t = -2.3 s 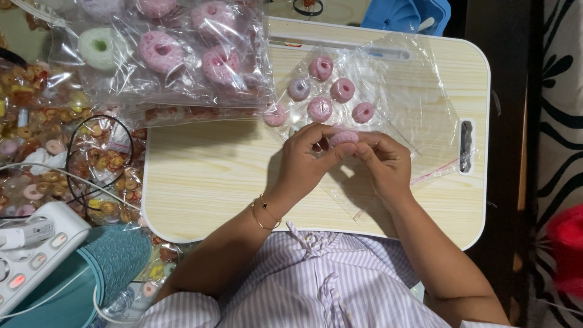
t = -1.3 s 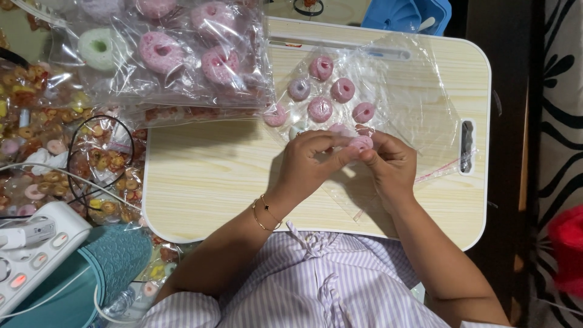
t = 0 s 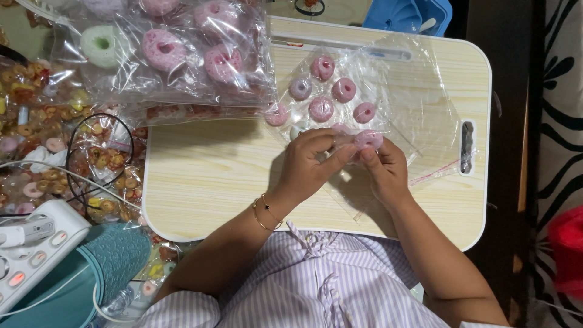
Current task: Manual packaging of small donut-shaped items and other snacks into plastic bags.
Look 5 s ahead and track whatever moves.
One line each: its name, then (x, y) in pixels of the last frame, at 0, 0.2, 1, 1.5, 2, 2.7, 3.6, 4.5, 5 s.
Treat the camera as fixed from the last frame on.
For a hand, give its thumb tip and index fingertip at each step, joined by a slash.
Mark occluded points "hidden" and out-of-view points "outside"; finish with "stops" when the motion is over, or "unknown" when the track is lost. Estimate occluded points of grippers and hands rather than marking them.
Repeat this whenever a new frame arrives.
wrapped pink donut: (367, 140) (362, 144) (359, 145) (359, 143) (361, 142) (364, 141) (359, 143) (363, 144) (441, 134)
left hand: (353, 144)/(354, 150) (358, 154)/(356, 133) (357, 149)/(355, 138) (355, 149)/(347, 145) (354, 144)/(350, 140) (356, 143)/(330, 167) (354, 148)/(332, 169) (357, 147)/(338, 164) (380, 196)/(377, 160)
right hand: (368, 150)/(355, 151) (361, 154)/(352, 157) (362, 152)/(362, 136) (387, 133)/(375, 129) (362, 149)/(362, 132) (365, 144)/(360, 128) (372, 143)/(360, 129) (378, 136)/(361, 129) (451, 138)/(451, 117)

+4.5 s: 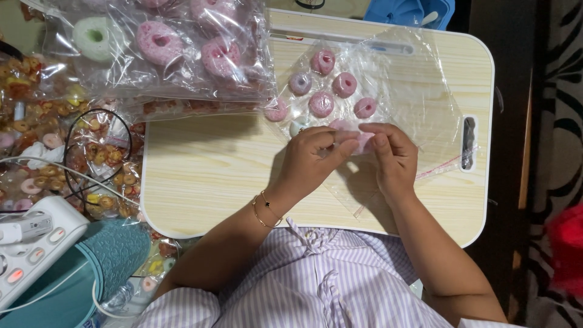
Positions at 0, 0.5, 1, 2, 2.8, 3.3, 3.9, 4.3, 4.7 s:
wrapped pink donut: (363, 141) (450, 129) (455, 167) (395, 185) (349, 162) (329, 160) (325, 158) (326, 155) (326, 151)
left hand: (357, 144)/(338, 161) (380, 193)/(377, 158) (375, 194)/(377, 162) (368, 173)/(383, 154) (320, 157)/(331, 128) (329, 168)/(333, 132) (331, 176)/(336, 133) (333, 181)/(337, 130) (325, 164)/(334, 131)
right hand: (378, 132)/(361, 126) (451, 135)/(451, 114) (449, 176)/(470, 166) (408, 191)/(399, 181) (364, 163)/(359, 140) (342, 171)/(340, 161) (325, 170)/(326, 159) (332, 153)/(327, 146) (342, 151)/(336, 127)

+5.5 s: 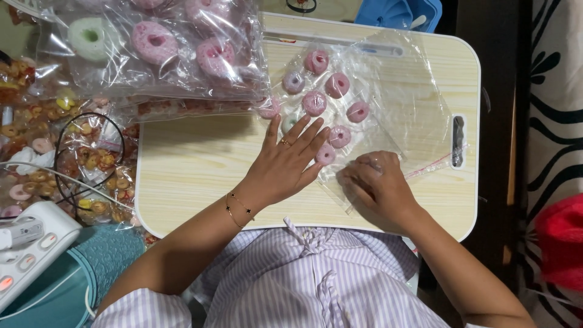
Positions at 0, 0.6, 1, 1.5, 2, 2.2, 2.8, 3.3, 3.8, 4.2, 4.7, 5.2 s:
wrapped pink donut: (325, 155) (325, 155) (325, 155) (325, 155) (325, 155) (325, 155) (280, 163) (280, 166) (278, 167) (278, 163) stops
clear bag of pastel donuts: (322, 112) (319, 111) (319, 111) (319, 113) (322, 111) (321, 111) (306, 135) stops
left hand: (320, 165)/(328, 130) (320, 167)/(333, 134) (325, 165)/(333, 125) (335, 165)/(339, 126) (299, 188)/(313, 172) (307, 202)/(312, 193) (260, 202)/(265, 195) (259, 188)/(258, 187) (259, 172)/(258, 172) (260, 172)/(257, 173) (261, 172)/(258, 173) (258, 176)/(264, 166)
right hand: (344, 184)/(342, 170) (340, 179)/(328, 152) (337, 169)/(334, 137) (344, 159)/(355, 121) (416, 177)/(408, 161) (399, 161)/(388, 149) (366, 204)/(360, 193) (362, 185)/(358, 183) (359, 165)/(359, 168) (362, 165)/(360, 168) (357, 162)/(359, 163) (350, 167)/(354, 161)

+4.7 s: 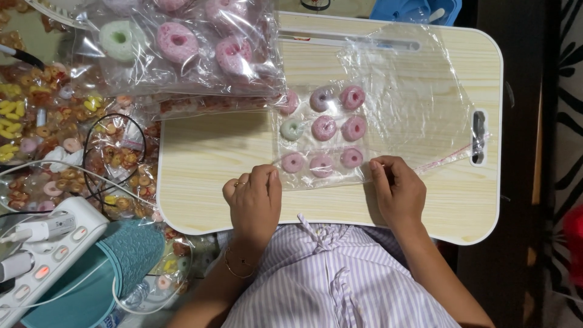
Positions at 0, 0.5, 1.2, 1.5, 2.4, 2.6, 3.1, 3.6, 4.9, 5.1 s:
wrapped pink donut: (292, 162) (290, 163) (289, 163) (293, 164) (442, 128) (446, 130) (433, 172) outside (245, 24) (245, 24)
clear bag of pastel donuts: (322, 134) (320, 135) (320, 134) (323, 136) (390, 122) (389, 122) (377, 136) outside outside outside
left hand: (276, 172)/(274, 173) (273, 176)/(279, 166) (274, 175)/(278, 165) (290, 181)/(284, 158) (354, 163)/(359, 152) (351, 157)/(352, 142) (324, 172)/(329, 137) outside (281, 183)/(277, 158) (311, 192)/(296, 154)
right hand: (373, 163)/(375, 164) (365, 168)/(370, 162) (300, 209)/(300, 164) (299, 205)/(306, 155) (442, 142)/(420, 128) (444, 149)/(419, 129) (479, 182)/(423, 142) outside (484, 122)/(495, 109) (466, 125)/(481, 110)

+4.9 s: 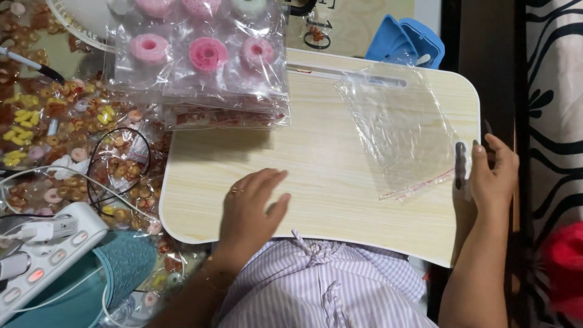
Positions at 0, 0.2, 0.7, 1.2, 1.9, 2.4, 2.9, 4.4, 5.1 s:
empty clear plastic bag: (401, 128) (401, 128) (401, 128) (401, 128) (401, 128) (401, 128) (428, 123) (341, 152) (360, 147)
left hand: (285, 198)/(283, 173) (314, 208)/(301, 170) (316, 207)/(304, 170) (316, 207)/(304, 170) (316, 206)/(303, 170) (315, 207)/(303, 170) (315, 207)/(301, 171) (295, 219)/(296, 197) (211, 192)/(177, 182)
right hand: (478, 150)/(487, 139) (461, 152)/(474, 139) (460, 147)/(477, 137) (462, 149)/(478, 136) (460, 150)/(477, 136) (421, 169)/(435, 156) (439, 154)/(438, 154) (376, 192)/(373, 175) (374, 182)/(374, 174)

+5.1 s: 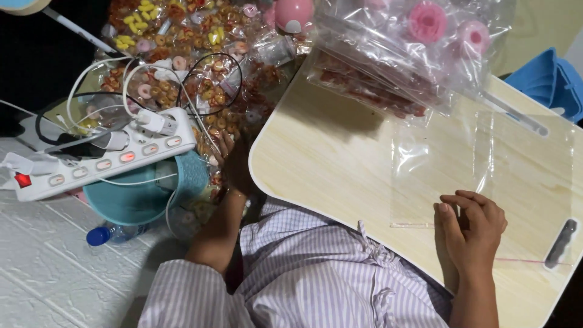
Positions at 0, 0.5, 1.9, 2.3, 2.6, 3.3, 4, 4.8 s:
packet of red-edged snack slices: hidden hidden (210, 84) (301, 116) (372, 152) stops
small packet of orange-red snacks: hidden hidden hidden hidden hidden (222, 69) (320, 203) (320, 203)
left hand: (265, 151)/(239, 129) (223, 121)/(213, 118) (203, 91)/(197, 80) (266, 104)/(269, 89) (224, 74)/(217, 62) (226, 65)/(218, 58) (258, 80)/(252, 65) (201, 63)/(197, 64)
right hand: (442, 208)/(444, 200) (444, 208)/(447, 202) (444, 208)/(449, 202) (442, 206)/(446, 200) (444, 207)/(448, 201) (446, 206)/(451, 200) (451, 206)/(455, 201) (457, 206)/(460, 202)

